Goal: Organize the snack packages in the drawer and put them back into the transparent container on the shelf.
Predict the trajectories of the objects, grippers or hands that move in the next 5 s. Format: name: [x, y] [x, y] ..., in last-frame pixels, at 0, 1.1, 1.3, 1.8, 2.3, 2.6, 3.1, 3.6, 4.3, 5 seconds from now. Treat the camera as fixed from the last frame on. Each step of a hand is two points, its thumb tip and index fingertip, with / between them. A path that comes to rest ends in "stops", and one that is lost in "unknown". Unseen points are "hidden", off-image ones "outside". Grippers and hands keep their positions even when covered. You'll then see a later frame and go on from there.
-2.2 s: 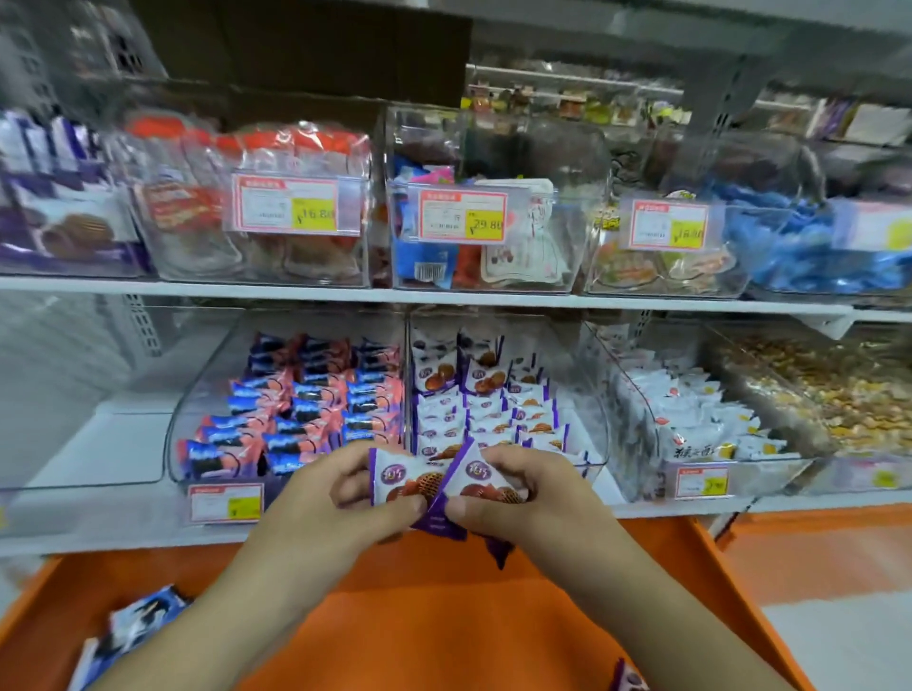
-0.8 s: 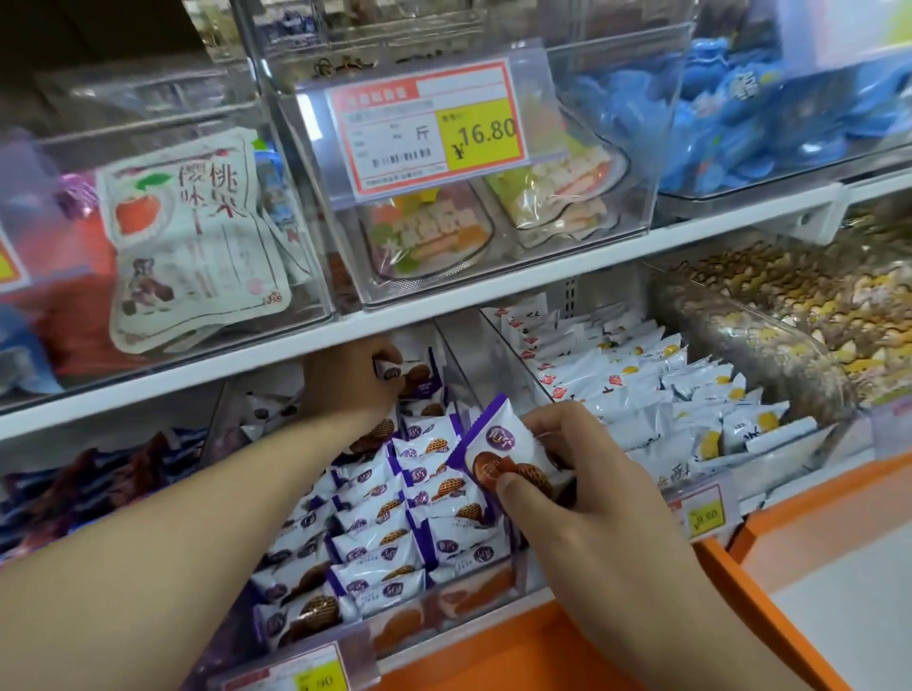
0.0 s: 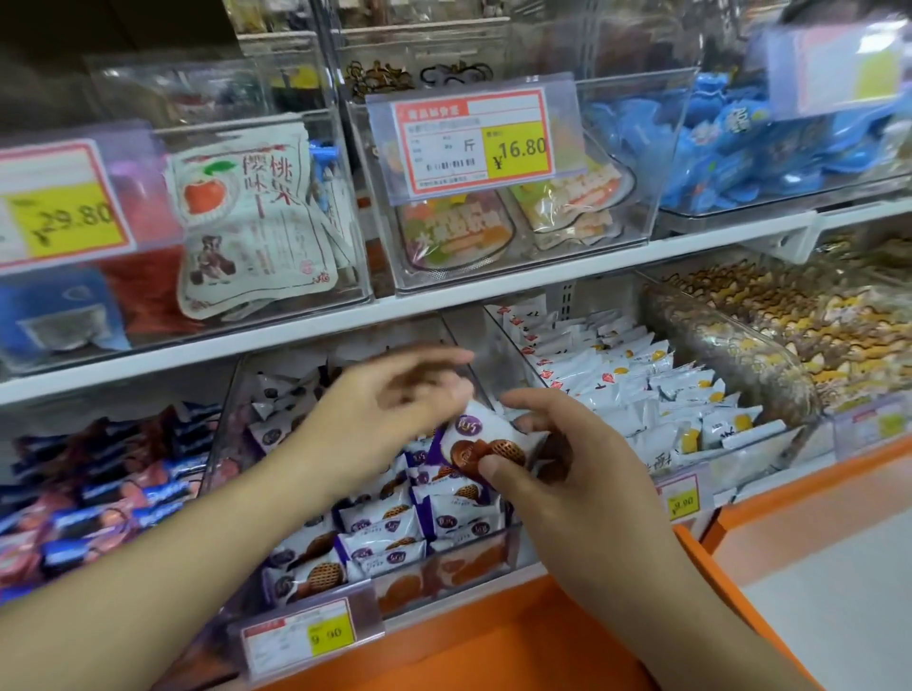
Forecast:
purple and white cookie packet: [482, 443] [419, 377] [418, 374] [420, 384] stops
purple and white cookie packet: hidden hidden hidden outside outside outside outside outside outside [296, 607]
left hand: [469, 394]/[478, 363] [421, 370]/[416, 362] [424, 365]/[420, 355] outside outside outside outside outside outside/[125, 655] outside/[75, 618]
right hand: [477, 456]/[491, 414] [504, 486]/[477, 413] [505, 487]/[482, 409] outside/[561, 672] outside/[626, 652] outside/[639, 674] outside outside [252, 679]/[289, 613] [317, 593]/[355, 545]

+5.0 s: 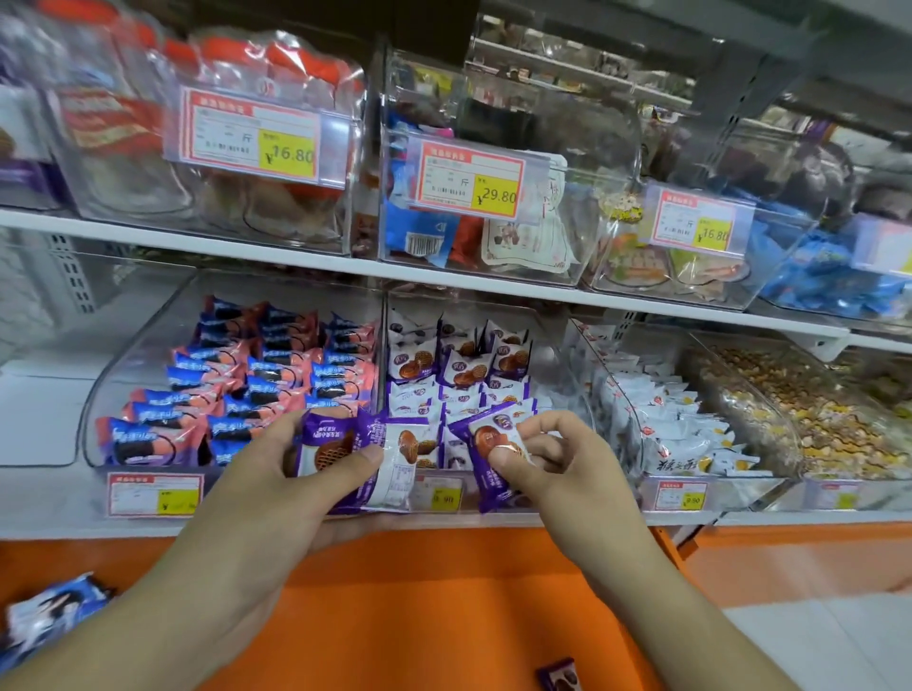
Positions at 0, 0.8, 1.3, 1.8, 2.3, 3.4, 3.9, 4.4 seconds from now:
purple and white cookie packet: [328, 449] [288, 412] [322, 424] [336, 422] [342, 419] [424, 447] [481, 418] [525, 368]
purple and white cookie packet: [395, 462] [354, 427] [411, 437] [412, 438] [474, 369] [461, 380] stops
purple and white cookie packet: [497, 450] [441, 371] [455, 368] [455, 368] hidden hidden hidden hidden
left hand: [384, 456]/[360, 414] [339, 421]/[330, 395] [370, 434]/[359, 407] [394, 466]/[362, 409] [355, 418]/[315, 366] [432, 482]/[407, 422] [477, 432]/[484, 393] [521, 365]/[519, 356]
right hand: [494, 452]/[520, 433] [441, 380]/[425, 350] [436, 441]/[432, 422] [417, 455]/[422, 413] [480, 371]/[478, 350] [461, 438]/[470, 413] [525, 423]/[512, 365] [598, 448]/[582, 412]

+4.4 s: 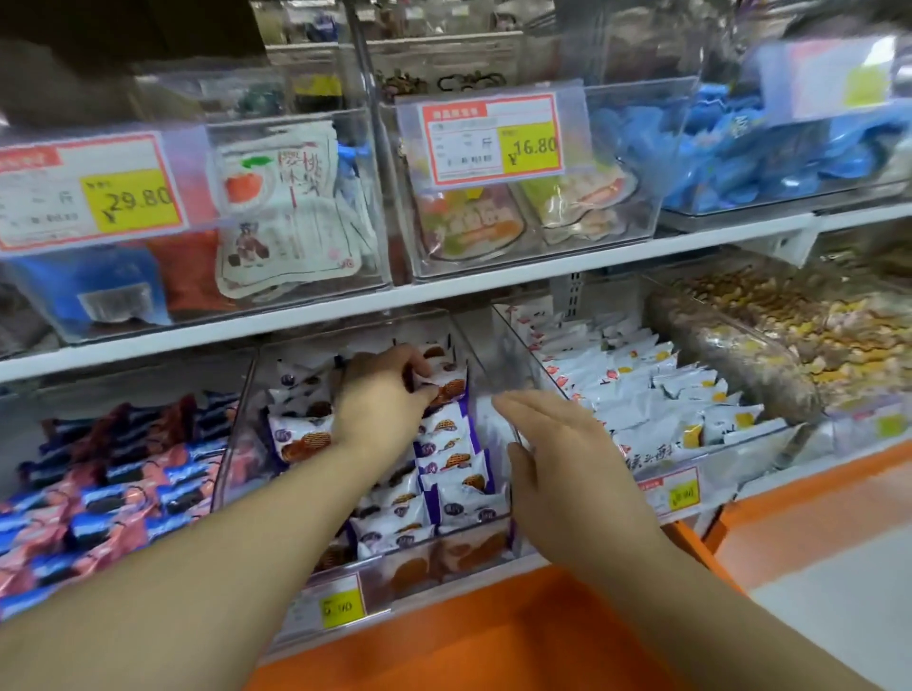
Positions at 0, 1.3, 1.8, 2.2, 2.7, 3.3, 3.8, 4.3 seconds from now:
purple and white cookie packet: hidden outside outside outside [183, 659] [307, 449] [315, 450] [310, 442]
purple and white cookie packet: outside outside outside outside outside [410, 513] [403, 506] [391, 506]
left hand: [436, 385]/[426, 376] outside outside outside outside/[138, 653] [308, 453]/[295, 426] [291, 455]/[288, 436] [323, 443]/[331, 414]
right hand: [535, 472]/[500, 431] outside/[575, 683] outside [430, 685]/[424, 631] [270, 624]/[313, 545] [418, 499]/[433, 456] [408, 492]/[413, 452] [388, 507]/[418, 459]

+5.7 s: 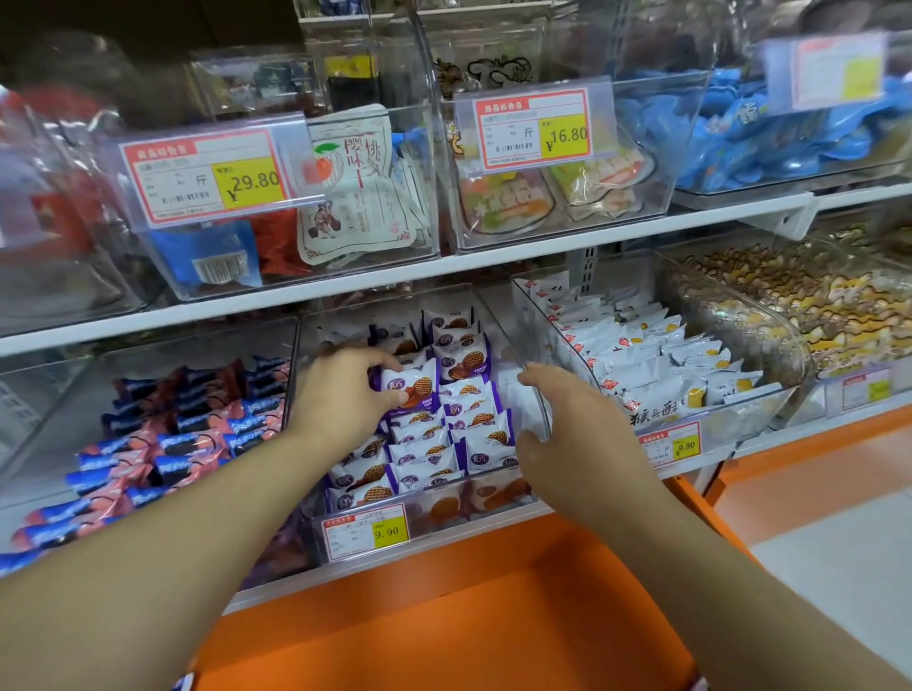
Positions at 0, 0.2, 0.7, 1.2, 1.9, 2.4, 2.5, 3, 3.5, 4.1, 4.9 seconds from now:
purple and white cookie packet: outside outside outside outside outside outside outside [191, 609] [224, 587] [459, 361] [476, 387]
purple and white cookie packet: outside outside outside outside outside [603, 653] [550, 636] [273, 612] [330, 554] [556, 392] [539, 400]
left hand: [409, 388]/[401, 364] [416, 381]/[410, 353] [403, 395]/[402, 371] [493, 480]/[496, 447] outside outside outside/[478, 688] [208, 645]/[208, 557] [257, 617]/[233, 557] [467, 372]/[450, 350] [478, 328]/[489, 327]
right hand: [532, 429]/[518, 381] [529, 430]/[517, 380] [528, 433]/[514, 383] [557, 447]/[538, 410] outside [619, 647]/[606, 628] [568, 637]/[546, 613] [318, 605]/[311, 569] [345, 553]/[344, 511] [550, 383]/[568, 362] [539, 396]/[545, 367]

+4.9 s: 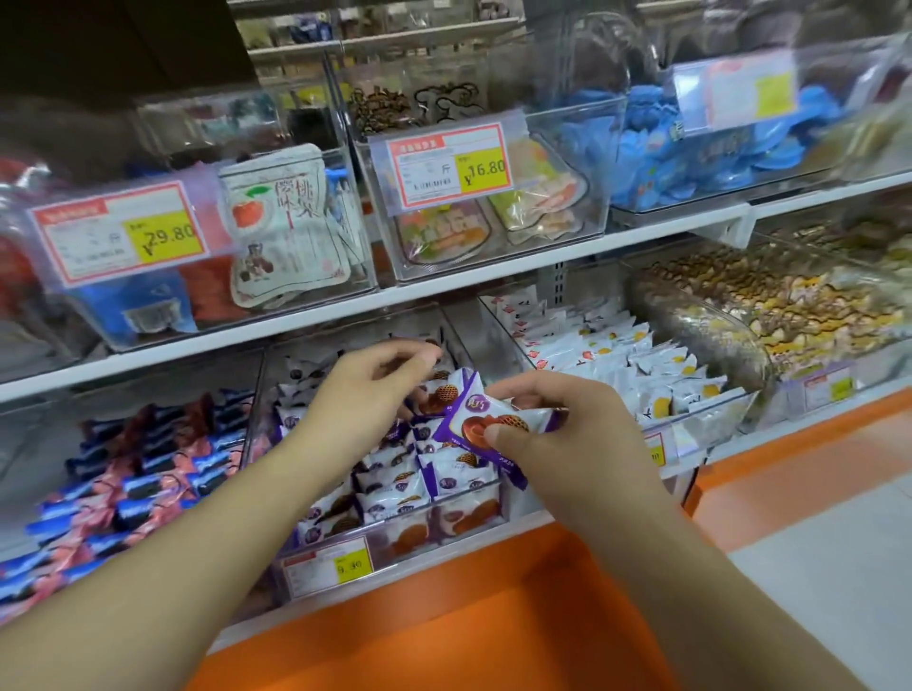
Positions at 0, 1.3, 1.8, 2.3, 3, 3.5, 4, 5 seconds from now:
purple and white cookie packet: [490, 425] [394, 416] [373, 425] stops
purple and white cookie packet: outside outside outside outside [343, 674] [154, 654] [228, 597] [254, 547]
purple and white cookie packet: outside outside outside outside [434, 688] [318, 624] [401, 536] [422, 439]
left hand: [429, 354]/[442, 352] [428, 426]/[426, 394] outside outside outside/[362, 621] outside/[172, 605] [231, 595]/[222, 550] [217, 562]/[204, 520]
right hand: [489, 421]/[492, 392] [479, 463]/[458, 404] [587, 678]/[549, 635] outside [439, 673]/[407, 626] [309, 613]/[319, 574] [393, 525]/[398, 494] [431, 443]/[400, 401]

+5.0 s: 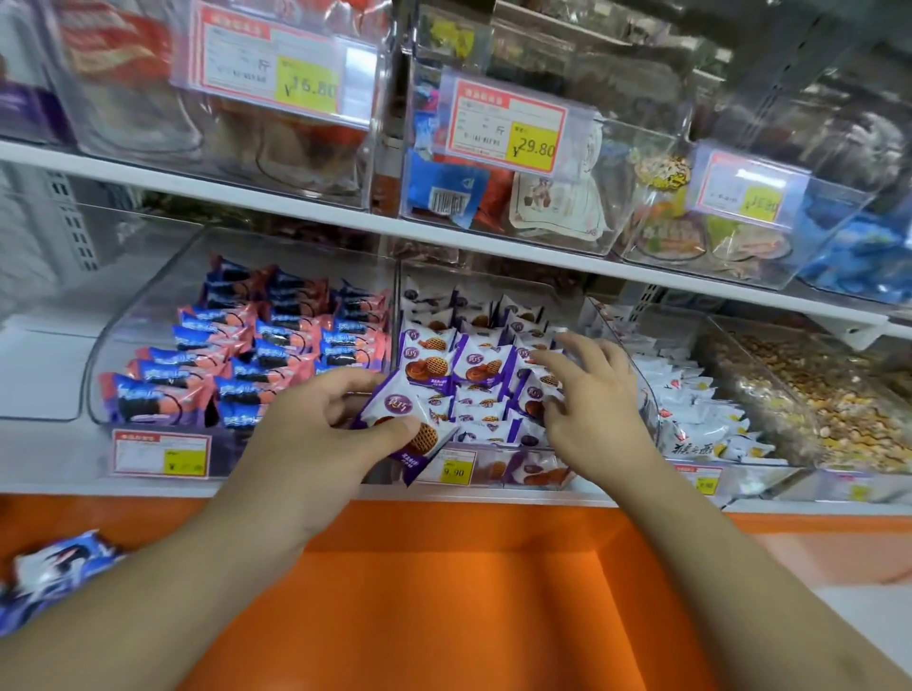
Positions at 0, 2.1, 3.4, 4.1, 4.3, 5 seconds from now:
purple and white cookie packet: [406, 423] hidden [485, 382] [485, 382] hidden hidden
purple and white cookie packet: outside outside [433, 618] [365, 446] [384, 417] [407, 408]
purple and white cookie packet: outside outside [514, 617] [445, 485] [489, 413] [487, 394]
left hand: [416, 420]/[401, 384] outside/[526, 687] [466, 629]/[453, 595] [393, 434]/[361, 405] [397, 413]/[387, 390] [400, 405]/[389, 380]
right hand: [550, 400]/[534, 356] outside [521, 628]/[509, 592] [452, 488]/[449, 451] [489, 429]/[490, 398] [499, 394]/[475, 364]

